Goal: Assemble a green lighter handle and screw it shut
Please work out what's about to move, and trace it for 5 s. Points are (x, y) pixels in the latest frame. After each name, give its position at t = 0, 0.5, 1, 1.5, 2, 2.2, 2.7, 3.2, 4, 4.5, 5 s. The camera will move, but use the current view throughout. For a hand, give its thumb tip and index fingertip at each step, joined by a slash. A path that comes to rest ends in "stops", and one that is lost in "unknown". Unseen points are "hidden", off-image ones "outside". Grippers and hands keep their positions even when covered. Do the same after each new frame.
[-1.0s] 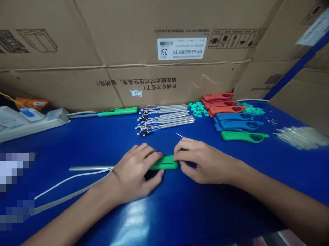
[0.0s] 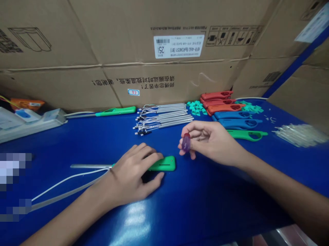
small screwdriver with purple and red handle: (186, 143) (168, 144) (170, 133) (177, 134) (176, 140) (176, 141) (177, 145) (175, 143) (178, 145) (178, 148) (179, 141)
right hand: (180, 143)/(182, 141) (178, 143)/(180, 145) (176, 144)/(178, 144) (172, 150)/(174, 151) (172, 153)/(174, 155) (171, 155)/(174, 156) (169, 157)/(177, 156) (174, 154)/(173, 157) (175, 157)/(175, 158) (173, 159)/(178, 159) (176, 155)/(172, 157)

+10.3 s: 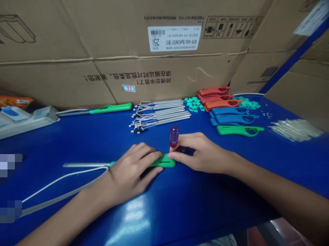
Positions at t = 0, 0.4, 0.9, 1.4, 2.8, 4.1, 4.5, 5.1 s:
small screwdriver with purple and red handle: (173, 143) (174, 143) (177, 144) (184, 147) (176, 144) (177, 144) (173, 141) (172, 145)
right hand: (168, 156)/(172, 157) (167, 155)/(173, 156) (166, 153)/(174, 159) (167, 153)/(186, 160) (169, 158)/(176, 155) (170, 156)/(177, 155) (170, 154)/(170, 155) (170, 157)/(172, 156)

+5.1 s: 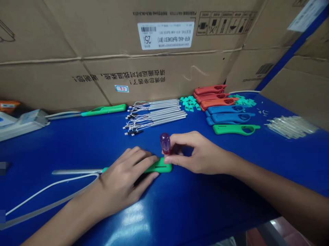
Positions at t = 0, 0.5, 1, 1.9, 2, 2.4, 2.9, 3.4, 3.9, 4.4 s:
right hand: (164, 161)/(167, 159) (167, 161)/(171, 162) (168, 158)/(163, 163) (168, 157)/(163, 159) (170, 155)/(163, 159) (165, 161)/(169, 159) (168, 157)/(166, 159) stops

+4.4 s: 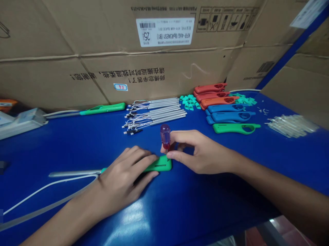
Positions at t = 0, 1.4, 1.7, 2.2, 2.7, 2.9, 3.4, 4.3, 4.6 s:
small screwdriver with purple and red handle: (166, 142) (165, 145) (169, 145) (170, 150) (168, 147) (171, 150) (166, 145) (171, 146) (166, 148)
right hand: (167, 154)/(164, 155) (165, 155)/(164, 157) (165, 159)/(166, 157) (162, 164)/(170, 161) (167, 157)/(164, 162) (164, 162)/(172, 160) (166, 158)/(169, 161) (165, 158)/(166, 158) (165, 159)/(169, 161)

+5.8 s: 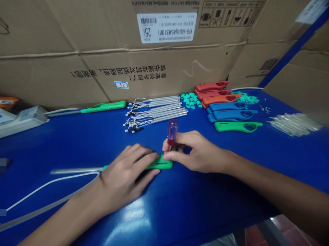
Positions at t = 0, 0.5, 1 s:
right hand: (163, 157)/(165, 155) (170, 154)/(167, 162) (165, 157)/(167, 161)

